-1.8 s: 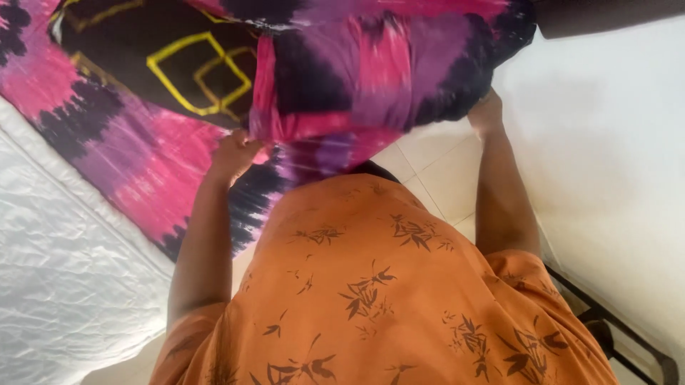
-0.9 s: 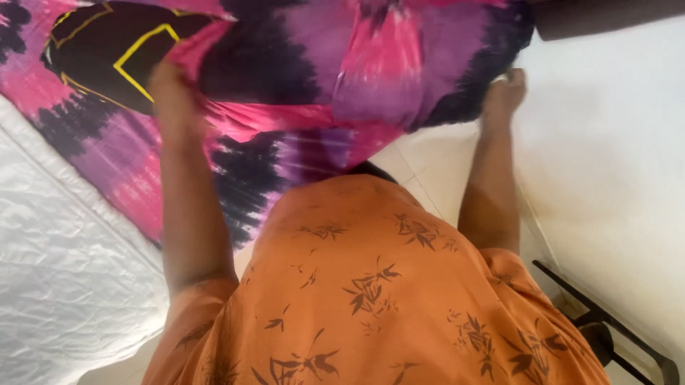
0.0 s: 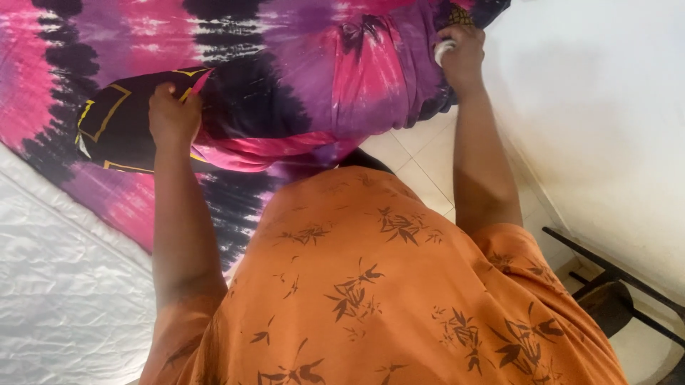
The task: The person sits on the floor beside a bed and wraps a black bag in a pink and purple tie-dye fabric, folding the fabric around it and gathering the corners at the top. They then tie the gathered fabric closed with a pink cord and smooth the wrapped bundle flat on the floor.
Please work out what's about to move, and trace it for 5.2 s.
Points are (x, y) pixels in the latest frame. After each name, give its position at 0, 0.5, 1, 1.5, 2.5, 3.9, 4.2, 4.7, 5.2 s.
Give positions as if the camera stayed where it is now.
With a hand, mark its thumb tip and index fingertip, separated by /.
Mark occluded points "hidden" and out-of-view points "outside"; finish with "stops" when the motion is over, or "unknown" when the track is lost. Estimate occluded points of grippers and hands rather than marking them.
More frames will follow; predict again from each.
black bolster pillow with yellow pattern: (126, 123) (141, 132) (50, 62) (108, 68) (101, 90) (105, 64) (107, 80) (136, 96) (127, 104)
pink and purple tie-dye cover: (321, 91) (338, 98) (323, 43) (336, 55) (309, 95) (327, 84) (327, 88) (332, 85) (337, 90)
pale drawstring cord: (442, 50) (439, 98) hidden hidden hidden hidden hidden hidden hidden
left hand: (196, 93)/(177, 92) (236, 86)/(223, 98) (146, 50)/(159, 59) (203, 71)/(202, 90) (149, 129)/(144, 132) (206, 72)/(186, 82) (196, 62)/(201, 72) (178, 136)/(184, 139) (197, 70)/(201, 79)
right hand: (443, 45)/(444, 30) (455, 54)/(476, 45) (477, 50)/(481, 35) (432, 92)/(460, 64) (443, 66)/(453, 51) (440, 70)/(455, 64) (451, 57)/(452, 66) (481, 87)/(480, 88) (487, 64)/(488, 62)

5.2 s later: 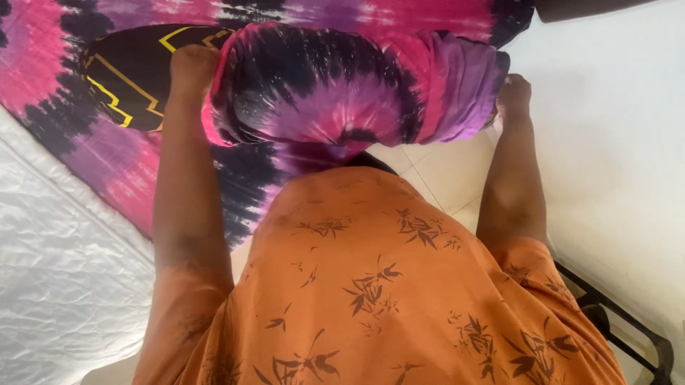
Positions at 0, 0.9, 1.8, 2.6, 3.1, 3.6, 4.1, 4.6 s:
black bolster pillow with yellow pattern: (139, 77) (112, 44) (123, 73) (116, 80) (104, 83) (68, 87) (115, 106) (107, 86)
pink and purple tie-dye cover: (353, 88) (332, 73) (349, 87) (335, 86) (339, 85) (324, 85) (331, 91) (322, 87)
left hand: (216, 50)/(218, 60) (140, 91)/(148, 101) (212, 33)/(196, 52) (147, 116)/(154, 122) (172, 53)/(166, 64) (95, 57)/(105, 58) (159, 131)/(167, 140) (149, 101)/(146, 111)
right hand: (500, 80)/(501, 78) (529, 80)/(523, 76) (463, 89)/(469, 88) (502, 86)/(498, 82) (487, 76)/(503, 69) (506, 79)/(504, 85) (505, 89)/(502, 87) (489, 71)/(501, 58)

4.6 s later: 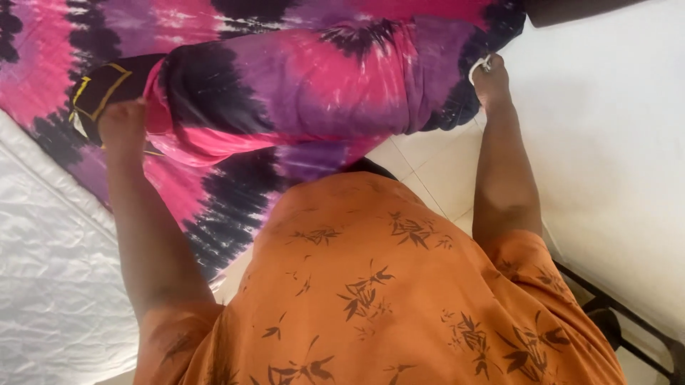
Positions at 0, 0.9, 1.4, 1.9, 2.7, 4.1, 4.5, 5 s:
black bolster pillow with yellow pattern: (107, 91) outside (94, 75) (113, 66) (101, 14) outside (113, 29) (96, 32)
pink and purple tie-dye cover: (316, 88) (303, 74) (326, 94) (317, 87) (253, 68) (270, 50) (286, 58) (270, 74)
pale drawstring cord: (478, 67) (476, 110) (475, 131) (468, 118) (476, 84) (436, 55) (445, 45) (427, 52)
left hand: (148, 106)/(146, 117) (63, 76)/(70, 75) (167, 118)/(167, 123) (178, 126)/(166, 129) outside (181, 57)/(156, 43) (151, 65)/(152, 64) (103, 43)/(96, 40)
right hand: (480, 67)/(491, 53) (523, 71)/(512, 74) (480, 114)/(493, 96) (472, 89)/(480, 82) (447, 57)/(437, 57) (415, 89)/(418, 80) (433, 70)/(427, 66) (431, 78)/(426, 77)

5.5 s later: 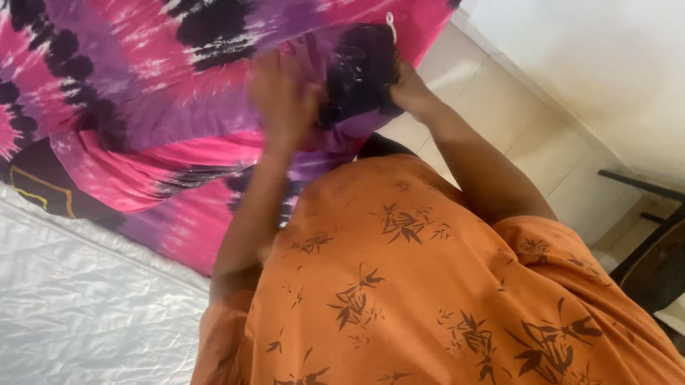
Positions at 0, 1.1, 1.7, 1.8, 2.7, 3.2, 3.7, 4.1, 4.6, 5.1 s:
black bolster pillow with yellow pattern: (48, 187) (158, 201) stops
pink and purple tie-dye cover: (230, 118) (252, 120) (250, 136) (250, 137) (250, 136) (258, 124) (259, 122) (264, 115) (251, 126) (251, 127)
pale drawstring cord: (392, 29) (373, 77) (417, 89) (427, 89) (451, 77) (387, 37) (391, 52) (396, 42) (390, 72) (389, 56)
left hand: (311, 87)/(289, 56) (366, 100)/(359, 88) (388, 111)/(375, 71) (397, 113)/(387, 90) (372, 90)/(368, 80) (368, 67)/(360, 68) (374, 63)/(366, 67) (381, 61)/(377, 59) (372, 80)/(363, 84) (368, 74)/(359, 78)
right hand: (373, 83)/(374, 65) (377, 53)/(360, 64) (450, 39)/(444, 53) (463, 44)/(459, 63) unknown

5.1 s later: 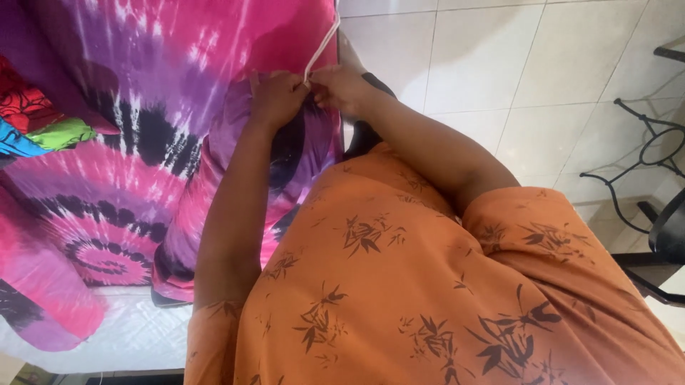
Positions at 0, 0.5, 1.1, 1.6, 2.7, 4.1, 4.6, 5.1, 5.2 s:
pink and purple tie-dye cover: (223, 192) (198, 207) stops
pale drawstring cord: (320, 51) (318, 49) (323, 49) (319, 57) (325, 62) (317, 70) (294, 53) (325, 69) (326, 71)
left hand: (306, 84)/(303, 89) (299, 70)/(295, 73) (307, 75)/(310, 68) (312, 87)/(305, 82) (308, 74)/(307, 75) (271, 73)/(261, 73) unknown
right hand: (310, 76)/(306, 83) (312, 72)/(313, 68) (309, 74)/(306, 81) (322, 66)/(316, 75) (329, 91)/(330, 97) (355, 31)/(356, 35) (323, 78)/(316, 42) (322, 52)/(309, 70) (325, 49)/(312, 63)

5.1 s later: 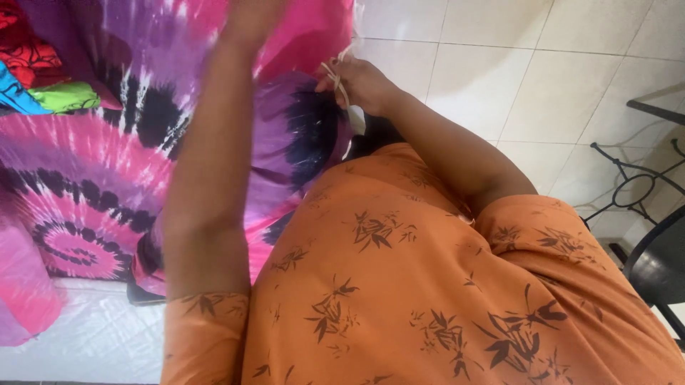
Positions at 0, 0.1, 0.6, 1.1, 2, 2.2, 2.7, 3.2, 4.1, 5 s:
black bolster pillow with yellow pattern: (144, 295) (144, 295) (144, 295) (144, 295) (144, 295) (144, 295) (144, 295) (144, 295) (144, 295) (5, 312)
pink and purple tie-dye cover: (255, 176) (255, 176) (255, 176) (255, 176) (255, 176) (255, 176) (255, 176) (255, 176) (255, 176) (89, 289)
pale drawstring cord: (335, 77) (337, 79) (339, 75) (341, 78) (350, 75) (350, 76) (340, 81) (336, 81) (327, 82) hidden
left hand: (301, 5)/outside (317, 34)/(319, 23) (332, 69)/(332, 58) (330, 63)/(333, 60) (346, 91)/(342, 85) (345, 85)/(340, 86) (334, 79)/(335, 85) (333, 85)/(334, 89) (281, 74)/(281, 68) (174, 191)/(164, 190)
right hand: (335, 59)/(320, 75) (339, 57)/(324, 69) (348, 55)/(334, 66) (351, 60)/(338, 72) (359, 67)/(355, 77) (353, 83)/(355, 97) (344, 99)/(344, 88) (337, 86)/(340, 85) (358, 86)/(370, 100) (303, 141)/(284, 111)

